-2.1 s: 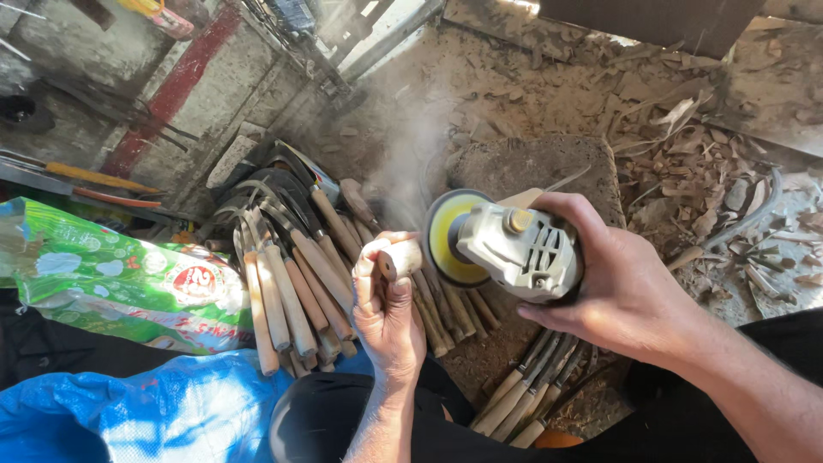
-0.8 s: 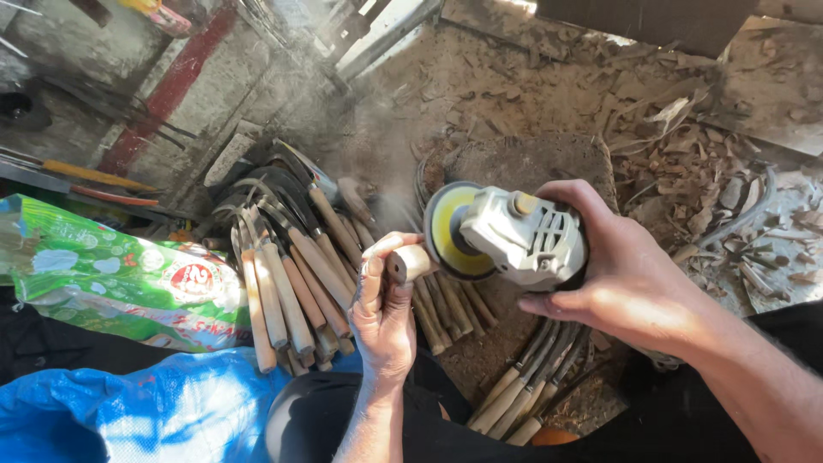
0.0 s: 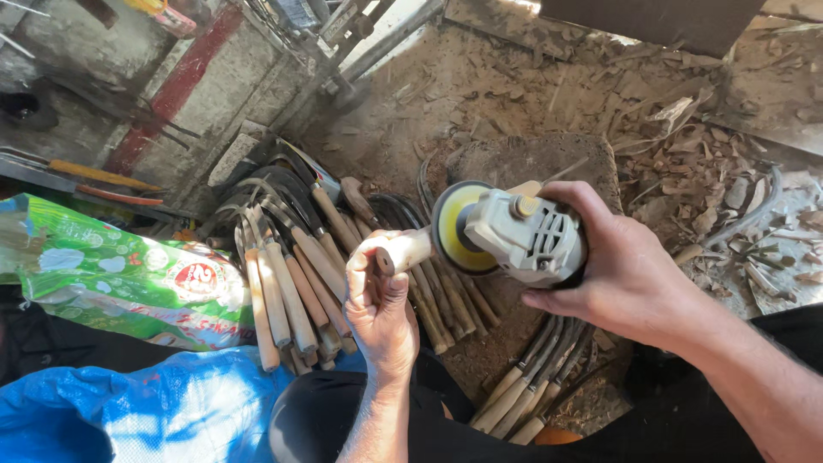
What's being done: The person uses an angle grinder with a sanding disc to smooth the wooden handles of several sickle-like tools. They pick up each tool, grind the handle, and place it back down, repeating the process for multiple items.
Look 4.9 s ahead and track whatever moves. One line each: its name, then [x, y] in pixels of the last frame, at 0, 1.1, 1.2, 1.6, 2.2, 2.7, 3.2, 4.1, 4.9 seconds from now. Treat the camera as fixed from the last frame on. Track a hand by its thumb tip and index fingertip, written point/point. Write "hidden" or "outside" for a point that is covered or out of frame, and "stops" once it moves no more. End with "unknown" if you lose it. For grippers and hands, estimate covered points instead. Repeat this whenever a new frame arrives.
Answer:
angle grinder with yellow sanding disc: [519, 237] [518, 239] [509, 253] [520, 231] [503, 244] [500, 257] [518, 240] [506, 267] [507, 245]
sickle with wooden handle: [417, 247] [422, 258] [408, 259] [418, 231] [405, 251] [397, 260] [422, 262] [401, 267] [409, 258]
left hand: [404, 280]/[383, 247] [403, 280]/[395, 247] [401, 275]/[392, 246] [372, 264]/[359, 229] [404, 271]/[381, 236] [413, 279]/[387, 244] [422, 285]/[396, 253] [423, 287]/[393, 250] [409, 281]/[384, 250]
right hand: [530, 308]/[534, 205] [520, 310]/[526, 204] [517, 319]/[519, 210] [528, 291]/[542, 192] [510, 312]/[515, 207] [508, 319]/[511, 218] [530, 312]/[529, 207] [528, 330]/[520, 232] [515, 319]/[516, 221]

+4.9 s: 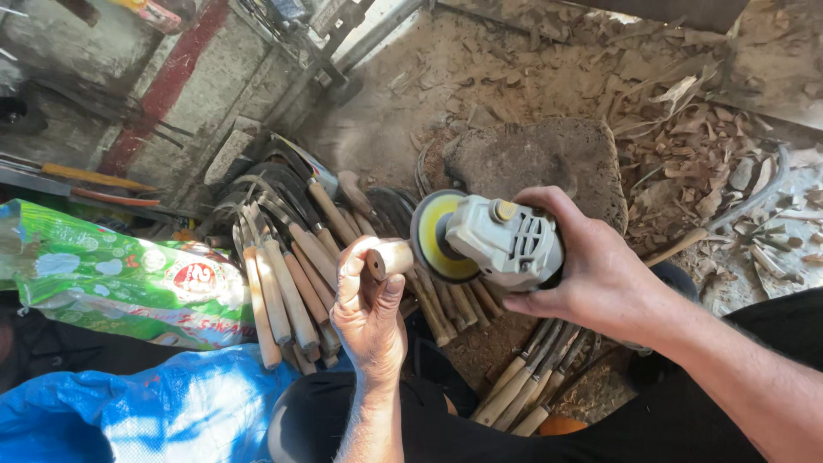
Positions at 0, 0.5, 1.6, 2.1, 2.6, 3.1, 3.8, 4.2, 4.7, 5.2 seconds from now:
angle grinder with yellow sanding disc: [499, 242] [490, 268] [491, 257] [615, 211] [730, 230] [635, 261] [663, 215] [573, 241] [554, 243] [553, 236]
sickle with wooden handle: [400, 257] [386, 266] [390, 263] [448, 238] [438, 247] [419, 268] [334, 265] [342, 257] [346, 253] [352, 253]
left hand: [400, 281]/[374, 250] [394, 281]/[374, 249] [400, 281]/[378, 252] [419, 265]/[390, 243] [388, 261]/[368, 230] [424, 292]/[420, 240] [467, 243]/[459, 208] [438, 234]/[427, 216] [441, 234]/[434, 212] [447, 238]/[438, 218]
right hand: [509, 317]/[508, 217] [500, 324]/[495, 221] [501, 322]/[499, 218] [585, 282]/[626, 175] [659, 293]/[762, 170] [625, 326]/[630, 203] [626, 262]/[671, 160] [560, 300]/[575, 198] [543, 305]/[558, 201] [541, 292]/[558, 189]

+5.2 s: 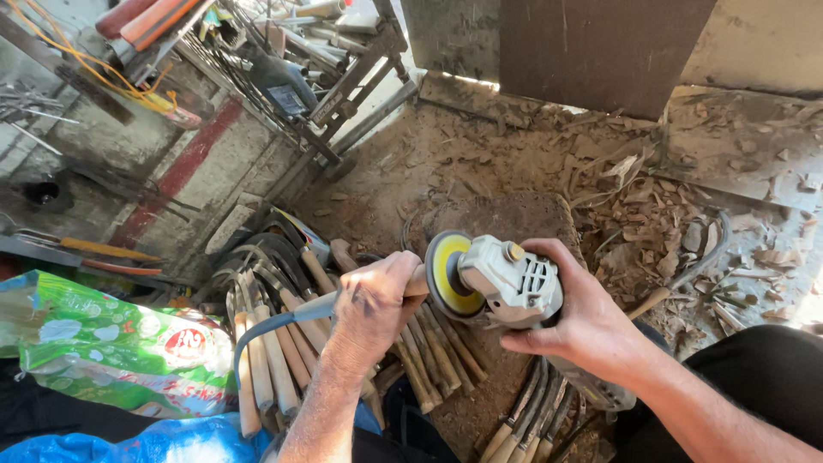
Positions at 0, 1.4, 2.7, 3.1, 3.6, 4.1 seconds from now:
angle grinder with yellow sanding disc: [512, 286] [552, 292] [608, 274] [595, 266] [511, 269] [504, 265]
sickle with wooden handle: [334, 304] [373, 321] [385, 349] [327, 285] [334, 268] [336, 268]
left hand: [422, 289]/[411, 272] [408, 335]/[379, 306] [451, 334]/[425, 337] [421, 274]/[411, 266] [418, 246]/[404, 240] [419, 252]/[414, 241]
right hand: [504, 336]/[515, 244] [536, 347]/[546, 250] [580, 316]/[605, 230] [568, 314]/[596, 227] [503, 320]/[518, 237] [497, 318]/[514, 227]

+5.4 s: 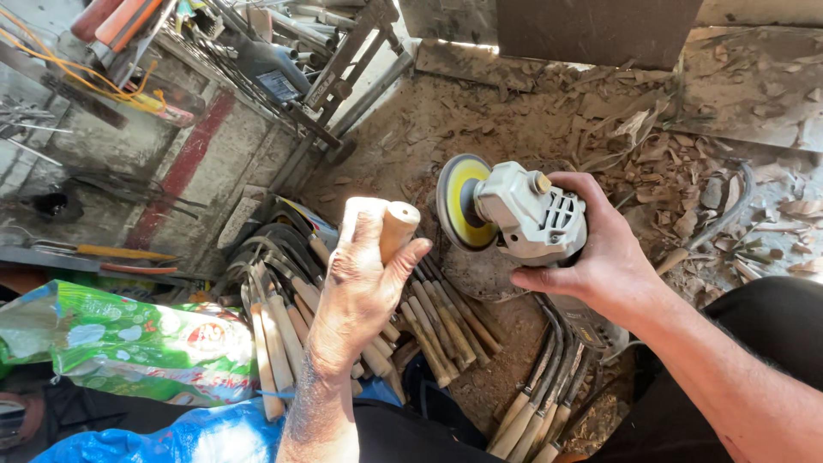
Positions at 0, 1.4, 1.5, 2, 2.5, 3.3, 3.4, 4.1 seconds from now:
angle grinder with yellow sanding disc: [530, 219] [507, 239] [513, 236] [548, 226] [515, 237] [511, 238] [504, 249] [500, 248]
sickle with wooden handle: [396, 234] [396, 259] [397, 261] [394, 300] [420, 268] [410, 272] [409, 272] [409, 313]
left hand: [424, 243]/[397, 209] [426, 276]/[397, 240] [421, 274]/[397, 243] [414, 298]/[388, 261] [437, 272]/[420, 251] [429, 276]/[402, 255] [430, 277]/[400, 256] [421, 285]/[401, 258]
right hand: [516, 283]/[542, 183] [505, 303]/[520, 201] [507, 302]/[523, 201] [528, 294]/[554, 190] [516, 299]/[533, 204] [515, 300]/[524, 205] [508, 307]/[516, 209] [507, 307]/[511, 210]

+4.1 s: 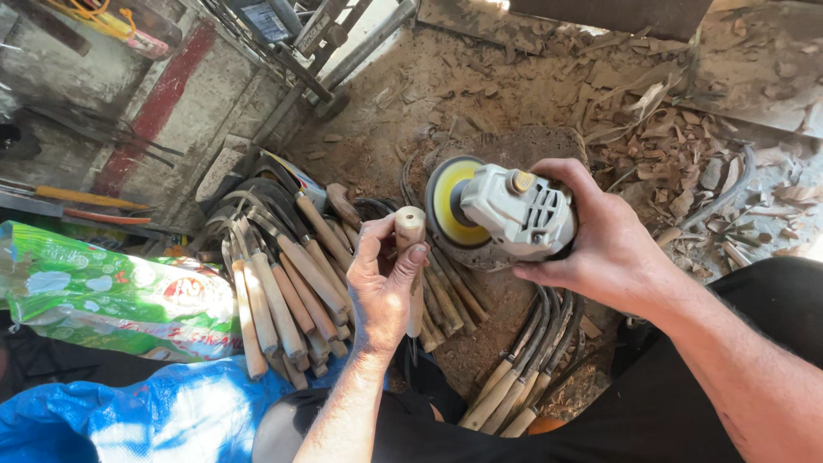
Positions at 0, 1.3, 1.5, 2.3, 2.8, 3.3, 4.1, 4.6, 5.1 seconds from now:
angle grinder with yellow sanding disc: [514, 213] [512, 224] [512, 216] [510, 220] [515, 218] [511, 220] [508, 229] [505, 229] [514, 224]
left hand: [427, 248]/[407, 219] [425, 258]/[406, 222] [419, 254]/[409, 223] [403, 259]/[403, 229] [404, 251]/[401, 220] [419, 258]/[404, 238] [410, 257]/[408, 235] [403, 253]/[420, 237] [394, 258]/[413, 231]
right hand: [516, 274]/[529, 173] [519, 286]/[523, 181] [519, 280]/[526, 178] [519, 283]/[520, 179] [516, 279]/[523, 181] [522, 284]/[523, 180] [518, 288]/[519, 188] [520, 291]/[521, 188] [526, 287]/[527, 186]

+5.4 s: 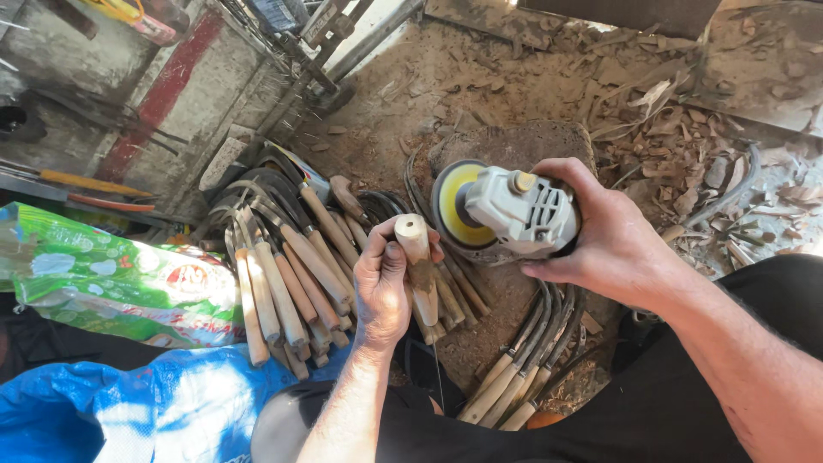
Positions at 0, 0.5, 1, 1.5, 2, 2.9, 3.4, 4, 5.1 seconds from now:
angle grinder with yellow sanding disc: [517, 211] [517, 222] [510, 232] [511, 219] [653, 186] [686, 241] [675, 250] [668, 256] [739, 233]
sickle with wooden handle: [423, 280] [422, 287] [426, 290] [432, 296] [378, 217] [462, 222] [360, 247] [342, 281] [509, 255]
left hand: [393, 244]/[416, 225] [392, 241]/[414, 226] [386, 238]/[412, 231] [389, 238]/[417, 231] [284, 299]/[262, 255] [476, 304]/[486, 289] [398, 319]/[394, 254] [363, 334]/[359, 275] [506, 305]/[498, 289]
right hand: [527, 276]/[531, 177] [525, 286]/[522, 182] [524, 293]/[516, 189] [524, 283]/[524, 183] [643, 201]/[670, 110] [703, 197]/[661, 175] [677, 216]/[649, 195] [665, 221]/[643, 197] [766, 223]/[736, 184]

